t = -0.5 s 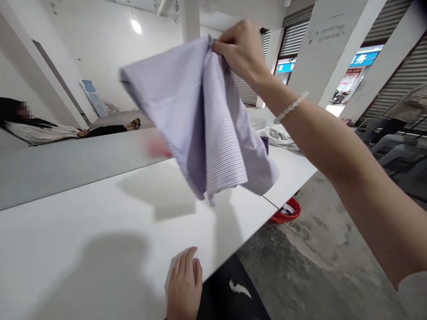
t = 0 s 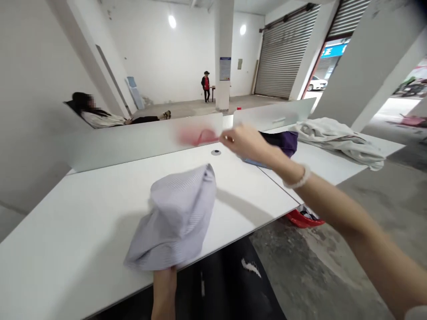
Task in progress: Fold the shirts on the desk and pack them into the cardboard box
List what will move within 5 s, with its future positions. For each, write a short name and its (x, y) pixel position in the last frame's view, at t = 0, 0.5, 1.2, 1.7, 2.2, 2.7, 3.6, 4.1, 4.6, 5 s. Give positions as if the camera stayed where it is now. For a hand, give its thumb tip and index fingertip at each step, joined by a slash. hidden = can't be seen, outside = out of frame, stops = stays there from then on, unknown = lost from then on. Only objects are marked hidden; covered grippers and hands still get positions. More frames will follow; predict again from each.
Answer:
lavender striped button-up shirt: (175, 218) (187, 222) (195, 219) (198, 218) (212, 237) (211, 233) (211, 232) (210, 233) (206, 234) (209, 232)
left hand: (166, 241)/(170, 226) (190, 238)/(195, 235) (116, 286)/(117, 284) (186, 242)/(187, 232) (164, 282)/(166, 273) (173, 219)/(172, 218) (171, 276)/(163, 256) unknown
right hand: (223, 140)/(227, 147) (183, 236)/(187, 231) (268, 197)/(268, 202) (241, 199)/(231, 195) (256, 313)/(254, 310) (234, 239)/(224, 233) (234, 227)/(233, 229) (281, 199)/(285, 188) (233, 211)/(233, 214) (269, 263)/(272, 264)

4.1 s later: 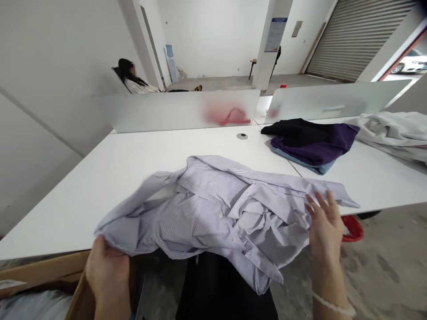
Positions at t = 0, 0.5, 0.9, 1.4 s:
lavender striped button-up shirt: (220, 213) (215, 216) (218, 217) (212, 218)
right hand: (312, 202)/(321, 191) (249, 199)/(248, 202) (278, 263)/(280, 264) (234, 181)/(233, 176)

